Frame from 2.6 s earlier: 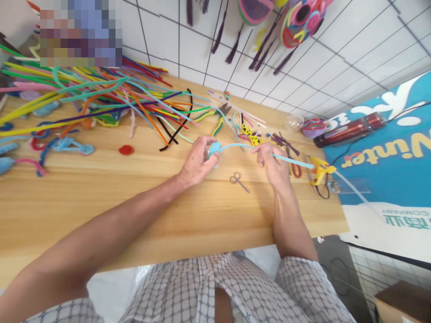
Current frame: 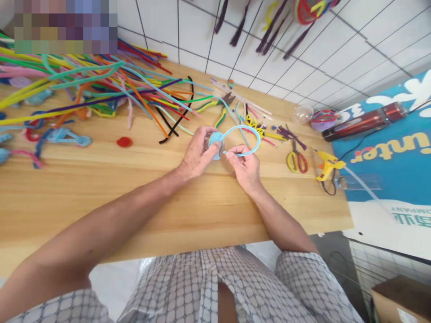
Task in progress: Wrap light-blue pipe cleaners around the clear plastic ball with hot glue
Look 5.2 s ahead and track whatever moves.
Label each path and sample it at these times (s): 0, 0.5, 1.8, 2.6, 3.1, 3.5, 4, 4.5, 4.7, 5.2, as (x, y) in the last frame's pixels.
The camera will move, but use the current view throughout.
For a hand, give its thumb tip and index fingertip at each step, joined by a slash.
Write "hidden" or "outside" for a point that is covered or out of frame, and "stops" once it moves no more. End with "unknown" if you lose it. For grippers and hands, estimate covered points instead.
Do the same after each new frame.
right hand: (226, 151)/(227, 155) (222, 152)/(225, 156) (223, 156)/(225, 159) (223, 153)/(225, 157) (224, 151)/(226, 155) (220, 154)/(227, 159) (222, 157)/(228, 161) (221, 154)/(228, 160) (222, 157)/(227, 161) (224, 161)/(225, 164)

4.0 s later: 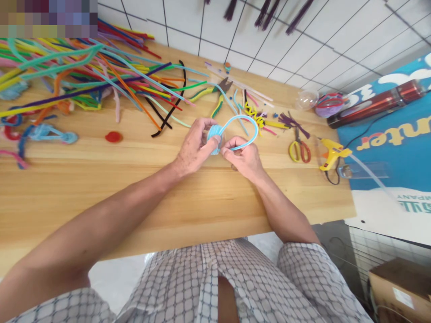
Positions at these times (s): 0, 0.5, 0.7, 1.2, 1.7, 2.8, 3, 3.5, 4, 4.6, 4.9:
clear plastic ball wrapped in light blue: (215, 137) (215, 138) (215, 138) (214, 138) (214, 137) (215, 137) (214, 138) (214, 138) (214, 137) (219, 140) (221, 143)
light-blue pipe cleaner: (251, 119) (252, 120) (251, 120) (249, 122) (252, 121) (252, 119) (251, 120) (251, 123) (245, 118) (246, 131) (251, 128)
left hand: (220, 137)/(216, 126) (219, 137)/(217, 126) (219, 138)/(217, 126) (219, 137)/(216, 126) (220, 137)/(217, 126) (220, 138)/(217, 126) (220, 137)/(217, 126) (220, 136)/(217, 126) (220, 136)/(216, 126) (225, 147)/(223, 130) (227, 152)/(228, 135)
right hand: (219, 150)/(226, 153) (218, 146)/(226, 152) (219, 149)/(225, 154) (222, 153)/(223, 156) (220, 148)/(226, 152) (218, 144)/(227, 151) (215, 149)/(227, 154) (220, 151)/(228, 154) (266, 125)/(273, 117) (235, 141)/(231, 138) (231, 141)/(230, 141)

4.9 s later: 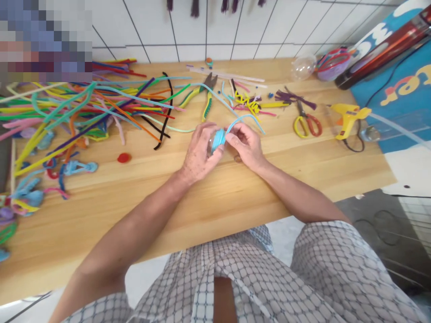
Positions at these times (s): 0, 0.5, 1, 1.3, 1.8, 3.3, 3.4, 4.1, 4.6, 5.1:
light-blue pipe cleaner: (242, 118) (241, 116) (245, 117) (247, 118) (240, 116) (248, 109) (250, 107) (239, 117) (233, 119) (228, 117)
left hand: (224, 147)/(221, 130) (223, 148)/(222, 130) (221, 147)/(220, 128) (221, 147)/(218, 127) (218, 140)/(210, 128) (215, 138)/(207, 128) (215, 138)/(208, 128) (209, 133)/(210, 128) (208, 134)/(209, 128) (213, 137)/(212, 129)
right hand: (224, 135)/(226, 135) (223, 135)/(225, 133) (233, 130)/(226, 131) (232, 130)/(228, 135) (216, 145)/(220, 134) (216, 149)/(217, 133) (216, 148)/(219, 131) (218, 147)/(215, 129) stops

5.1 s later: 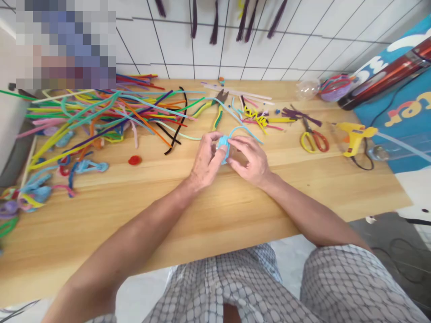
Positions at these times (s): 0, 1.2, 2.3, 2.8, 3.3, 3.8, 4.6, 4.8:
light-blue pipe cleaner: (240, 127) (242, 126) (240, 128) (242, 126) (249, 123) (247, 122) (252, 125) (248, 122)
left hand: (225, 145)/(222, 138) (226, 151)/(219, 137) (224, 148)/(218, 136) (227, 147)/(220, 134) (231, 158)/(224, 137) stops
right hand: (228, 159)/(225, 140) (228, 157)/(223, 142) (225, 157)/(219, 140) (228, 152)/(222, 138) (237, 154)/(230, 138) (249, 146)/(244, 146) (246, 147)/(243, 148) (275, 134)/(269, 136)

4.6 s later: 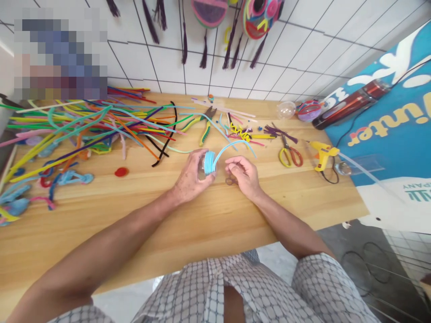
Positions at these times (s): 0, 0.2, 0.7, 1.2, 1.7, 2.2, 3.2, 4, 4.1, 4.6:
light-blue pipe cleaner: (233, 143) (230, 140) (229, 139) (230, 136) (223, 136) (226, 138) (226, 142) stops
yellow hot glue gun: (324, 153) (324, 153) (323, 153) (291, 154) (250, 155) (245, 157) (247, 158) stops
left hand: (213, 174)/(207, 152) (211, 172)/(205, 151) (212, 170)/(204, 149) (212, 170)/(204, 149) (211, 169)/(212, 152) (212, 171)/(215, 154) stops
right hand: (227, 163)/(225, 163) (250, 154)/(246, 155) (322, 159)/(326, 160) unknown

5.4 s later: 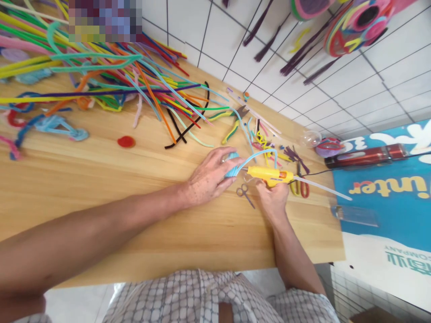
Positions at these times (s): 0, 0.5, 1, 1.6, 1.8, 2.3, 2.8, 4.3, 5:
light-blue pipe cleaner: (258, 153) (260, 151) (261, 149) (263, 149) (261, 148) (249, 149) (249, 149) (253, 151) (254, 154)
yellow hot glue gun: (271, 176) (275, 175) (343, 192) (333, 189) stops
left hand: (233, 177)/(244, 162) (232, 177)/(241, 155) (229, 174)/(236, 155) (230, 175)/(237, 155) (230, 175)/(237, 156) (233, 175)/(239, 156) (231, 173)/(240, 156) (232, 177)/(237, 153) (230, 173)/(236, 153)
right hand: (258, 181)/(256, 184) (259, 178)/(259, 175) (331, 192)/(329, 196) (317, 194)/(321, 194) (288, 189)/(291, 178) (239, 175)/(234, 157) (237, 177)/(235, 158) (234, 178)/(235, 159) (233, 178)/(237, 160)

